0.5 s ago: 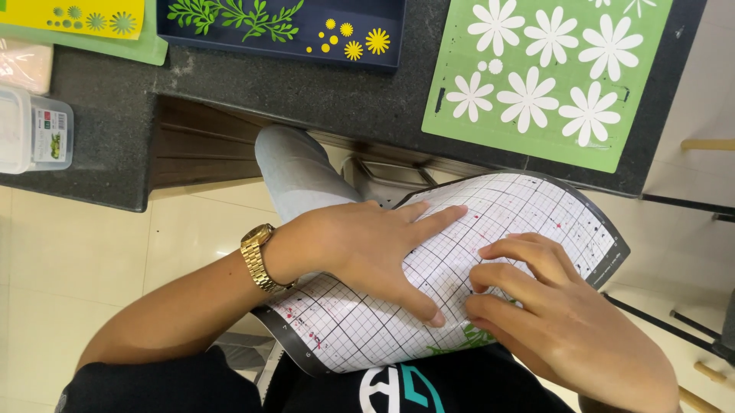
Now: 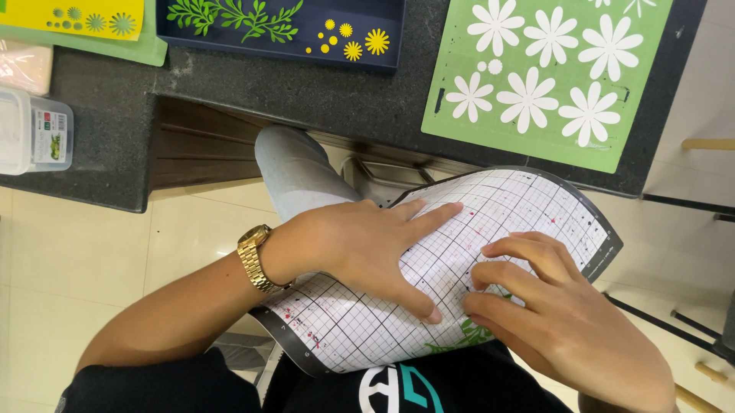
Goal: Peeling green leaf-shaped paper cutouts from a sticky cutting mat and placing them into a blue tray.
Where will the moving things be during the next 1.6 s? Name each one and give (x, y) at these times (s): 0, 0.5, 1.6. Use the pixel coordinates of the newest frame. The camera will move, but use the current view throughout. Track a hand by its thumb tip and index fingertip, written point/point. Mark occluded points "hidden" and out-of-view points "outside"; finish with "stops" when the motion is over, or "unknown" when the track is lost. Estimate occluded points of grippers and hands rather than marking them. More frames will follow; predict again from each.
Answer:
right hand: (477, 316)/(468, 308) (477, 309)/(470, 307) (488, 329)/(474, 302)

